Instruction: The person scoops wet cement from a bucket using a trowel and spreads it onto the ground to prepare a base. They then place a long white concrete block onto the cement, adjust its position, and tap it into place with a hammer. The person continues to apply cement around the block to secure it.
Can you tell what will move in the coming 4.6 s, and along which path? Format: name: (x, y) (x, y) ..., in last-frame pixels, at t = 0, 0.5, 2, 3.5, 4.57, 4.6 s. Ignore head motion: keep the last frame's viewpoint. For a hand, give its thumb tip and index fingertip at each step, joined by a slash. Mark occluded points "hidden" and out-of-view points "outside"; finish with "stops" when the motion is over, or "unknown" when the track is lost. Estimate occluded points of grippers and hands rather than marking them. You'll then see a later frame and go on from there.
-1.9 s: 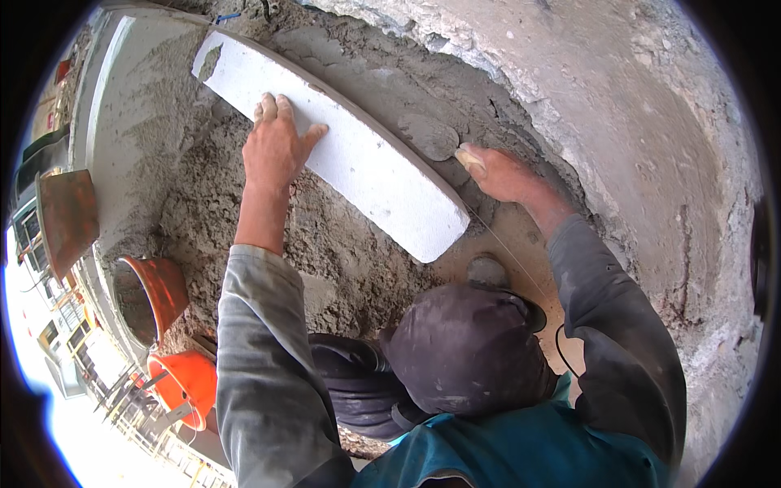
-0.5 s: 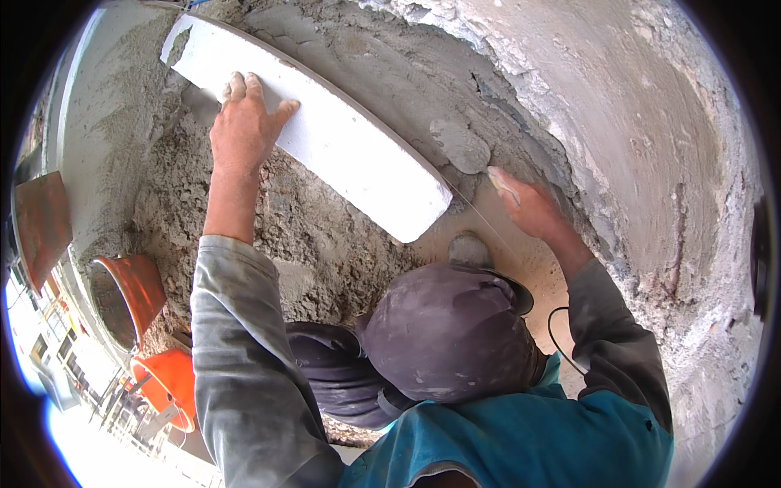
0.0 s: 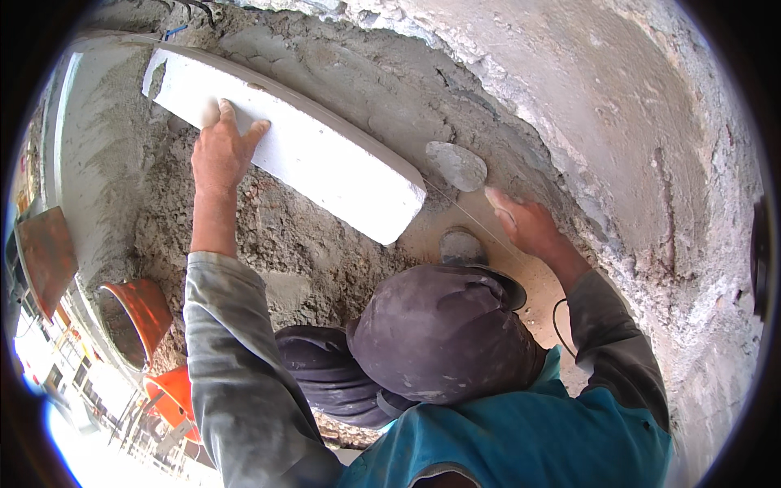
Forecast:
steel trowel with wooden handle: (463, 170) (467, 149) (355, 97) (442, 132) (589, 291) (592, 300)
left hand: (261, 120)/(217, 100) (265, 119)/(220, 101) (266, 125)/(225, 103) (261, 118)/(219, 100) (355, 427)/(335, 413) (351, 432)/(332, 419)
right hand: (499, 213)/(489, 190) (499, 205)/(493, 177) (382, 121)/(374, 104) (486, 180)/(485, 156) (601, 333)/(607, 310) (609, 343)/(614, 321)

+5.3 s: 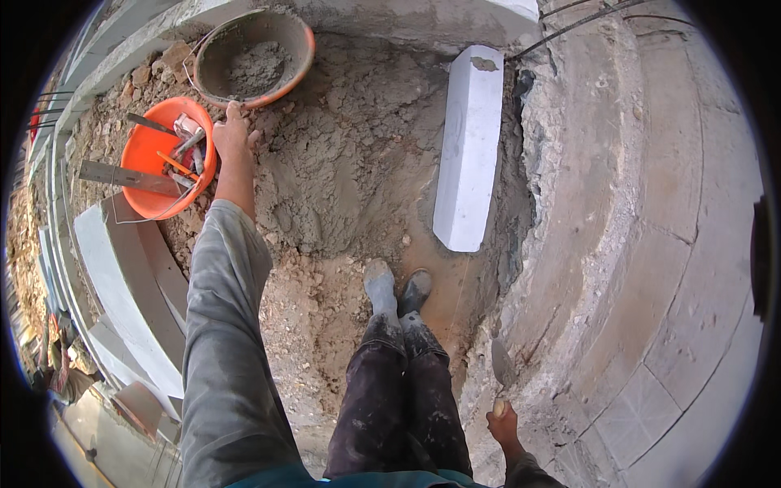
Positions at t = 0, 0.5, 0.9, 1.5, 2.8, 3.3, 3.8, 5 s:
steel trowel with wooden handle: (503, 370) (497, 353) (495, 301) (529, 265) (404, 205) (463, 178) (492, 60) (458, 67)
orange cement-stained bucket with wire handle: (254, 59) (254, 59) (254, 59) (254, 59) (407, 170) (474, 135) (346, 20) (343, 31)
left hand: (235, 103)/(235, 115) (294, 188)/(283, 191) (285, 340)/(281, 335) (205, 239)/(211, 224) (318, 190)/(293, 187) (365, 144)/(342, 141) (260, 70)/(238, 62) (236, 58)/(233, 48)
right hand: (490, 414)/(496, 408) (485, 402)/(493, 396) (493, 362)/(503, 346) (534, 323)/(544, 308) (438, 261)/(440, 239) (485, 275)/(470, 247) (463, 62)/(468, 69) (468, 69)/(457, 63)

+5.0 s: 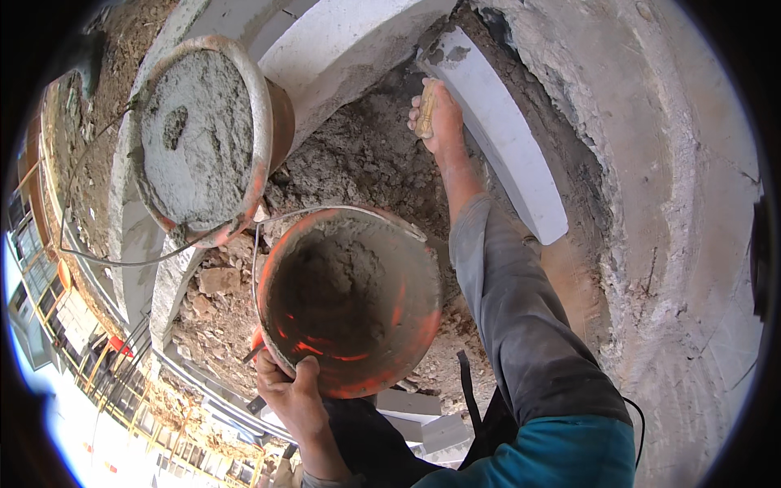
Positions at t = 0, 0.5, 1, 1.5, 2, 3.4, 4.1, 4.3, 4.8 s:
steel trowel with wooden handle: (428, 88) (430, 78) (469, 125) (464, 299) (477, 245) (435, 86) (438, 78) (458, 121) (406, 295)
orange cement-stained bucket with wire handle: (348, 301) (343, 307) (339, 326) (389, 394) (313, 397) (292, 344) (278, 371) (287, 387) (360, 395)
left hand: (307, 362)/(296, 359) (305, 365)/(295, 361) (326, 350)/(316, 364) (407, 357)/(388, 367) (323, 388)/(317, 397) (276, 419)/(259, 399) (302, 405)/(286, 400) (319, 390)/(308, 398) (376, 367)/(361, 382)
right hand: (440, 84)/(423, 82) (444, 80)/(423, 77) (484, 197)/(485, 176) (491, 311)/(477, 289) (547, 296)/(533, 269) (435, 114)/(443, 99) (435, 110)/(437, 105) (494, 221)/(486, 188) (446, 341)/(435, 299)

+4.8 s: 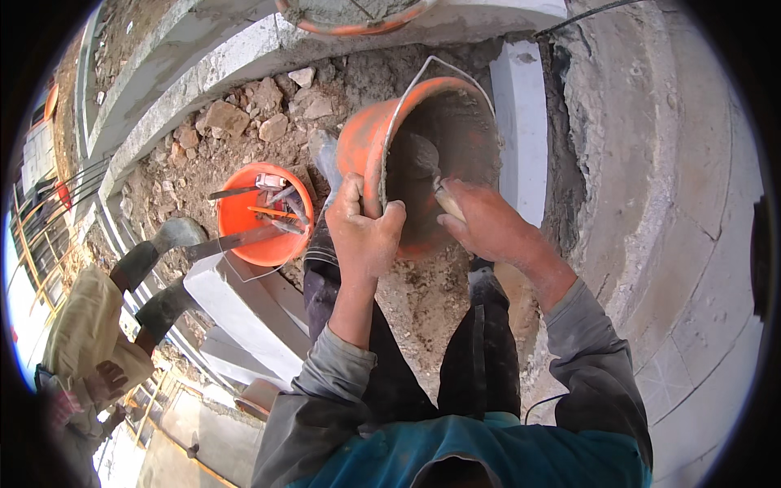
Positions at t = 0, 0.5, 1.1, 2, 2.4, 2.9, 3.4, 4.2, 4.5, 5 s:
steel trowel with wooden handle: (430, 167) (510, 151) (490, 94) (486, 75) (412, 132) (418, 208) (429, 226) (439, 141) (455, 140) (440, 176)
orange cement-stained bucket with wire handle: (419, 165) (356, 161) (294, 187) (321, 172) (381, 166) (436, 176) (291, 177) (406, 165) (430, 169) (426, 162)
left hand: (388, 204)/(366, 212) (316, 200)/(303, 211) (250, 243)/(233, 232) (273, 227)/(258, 205) (351, 205)/(337, 215) (390, 218)/(374, 217) (263, 231)/(252, 230) (360, 196)/(345, 211) (387, 200)/(368, 210) (413, 197)/(394, 205)
right hand: (446, 221)/(449, 184) (542, 219)/(544, 189) (510, 110)/(512, 115) (474, 107)/(481, 105) (456, 185)/(449, 160) (448, 260)/(445, 234) (492, 267)/(481, 233) (470, 215)/(466, 177) (488, 216)/(474, 181) (484, 221)/(469, 182)

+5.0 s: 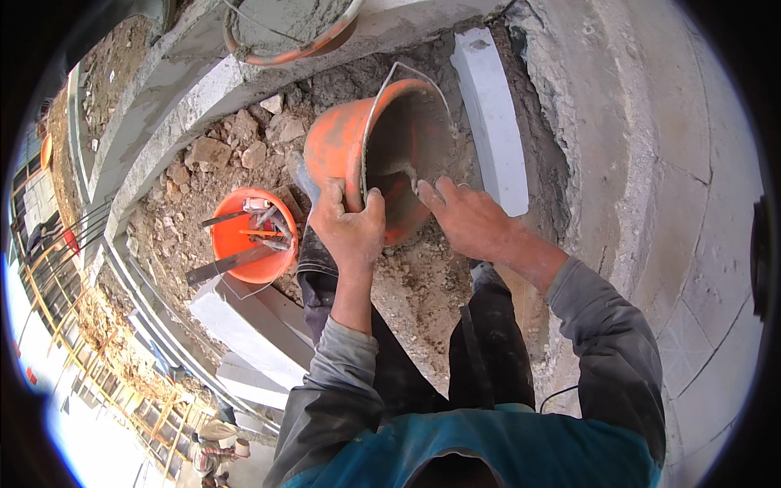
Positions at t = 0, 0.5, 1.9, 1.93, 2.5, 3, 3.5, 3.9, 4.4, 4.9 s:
steel trowel with wooden handle: (403, 172) (397, 218) (407, 138) (409, 138) outside hidden hidden outside outside outside
orange cement-stained bucket with wire handle: (378, 159) (393, 166) (380, 191) (396, 199) outside outside outside outside outside (288, 464)
left hand: (372, 194)/(353, 204) (370, 216)/(351, 224) (325, 243)/(308, 268) (334, 257)/(315, 283) outside outside outside outside outside outside
right hand: (454, 208)/(431, 172) (423, 259)/(411, 231) (469, 233)/(462, 189) (467, 243)/(455, 200) (662, 444)/(673, 452) outside outside outside (519, 482)/(509, 486) outside/(418, 479)

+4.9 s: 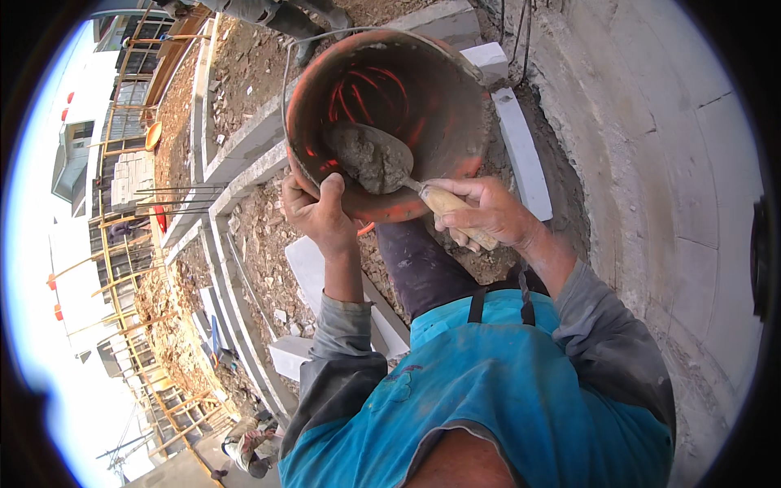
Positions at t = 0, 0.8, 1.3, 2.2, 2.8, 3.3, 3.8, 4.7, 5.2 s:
steel trowel with wooden handle: (386, 166) (506, 181) (426, 48) (460, 79) (502, 189) (516, 214) (505, 163) (415, 49) (414, 72)
orange cement-stained bucket with wire handle: (388, 126) (282, 131) (306, 140) (307, 143) (299, 132) hidden hidden hidden hidden
left hand: (331, 179)/(317, 184) (262, 144)/(265, 143) (295, 160)/(300, 165) (302, 160)/(306, 169) (282, 166)/(280, 181) (391, 149)/(369, 154) (392, 153)/(376, 165) (403, 148)/(399, 149) (389, 141)/(385, 140)
right hand: (448, 217)/(427, 190) (504, 184)/(502, 189) (457, 71)/(454, 58) (470, 99)/(477, 88) (503, 197)/(502, 202) (507, 223)/(516, 221) (497, 182)/(507, 175) (434, 64)/(435, 55) (418, 77)/(425, 76)

